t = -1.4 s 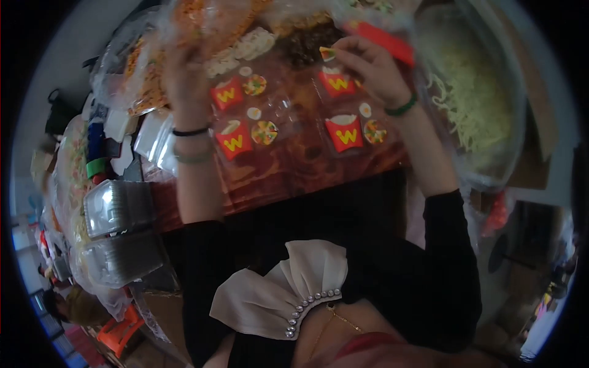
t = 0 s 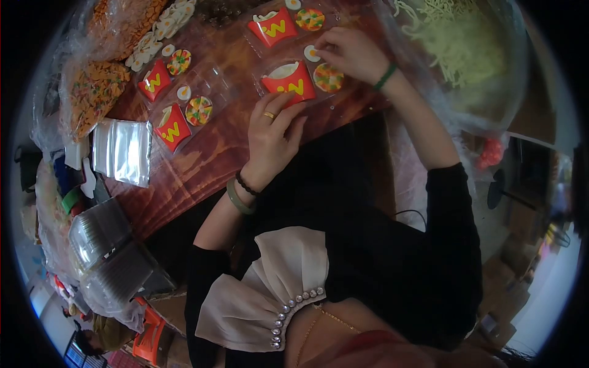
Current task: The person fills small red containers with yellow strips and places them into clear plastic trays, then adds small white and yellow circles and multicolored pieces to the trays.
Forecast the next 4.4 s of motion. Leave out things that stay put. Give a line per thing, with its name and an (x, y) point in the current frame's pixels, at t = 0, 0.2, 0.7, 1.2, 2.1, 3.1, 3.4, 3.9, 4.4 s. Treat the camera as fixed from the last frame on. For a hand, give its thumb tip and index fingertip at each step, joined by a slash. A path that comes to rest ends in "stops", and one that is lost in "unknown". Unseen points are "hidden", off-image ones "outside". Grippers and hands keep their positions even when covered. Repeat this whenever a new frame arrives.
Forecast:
small white and yellow toy egg: (312, 53) (310, 55) (314, 58) (377, 114) (470, 172) (453, 167) (526, 204) hidden hidden
left hand: (300, 118)/(303, 105) (297, 118)/(298, 105) (320, 67)/(316, 54) (370, 118)/(370, 107) (463, 173)/(461, 165) (445, 163)/(441, 159) (457, 187)/(467, 176) (327, 127)/(328, 102) (139, 76)/(136, 69)
right hand: (320, 54)/(323, 47) (316, 51)/(317, 47) (326, 60)/(327, 55) (385, 112)/(382, 108) (470, 171)/(471, 164) (449, 171)/(448, 165) (519, 202)/(526, 205) (549, 146)/(548, 149) (551, 138)/(554, 144)

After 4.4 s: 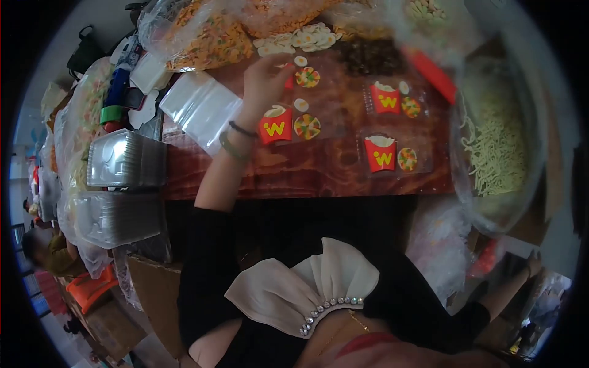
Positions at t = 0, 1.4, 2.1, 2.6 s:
small white and yellow toy egg: hidden (428, 132) (416, 126) (405, 132)
left hand: (292, 67)/(289, 58) (303, 39)/(305, 38) (287, 33)/(287, 32) (286, 35)/(286, 33)
right hand: (542, 248)/(543, 253) (435, 134)/(435, 129) (425, 134)/(426, 128) (412, 141)/(413, 136)

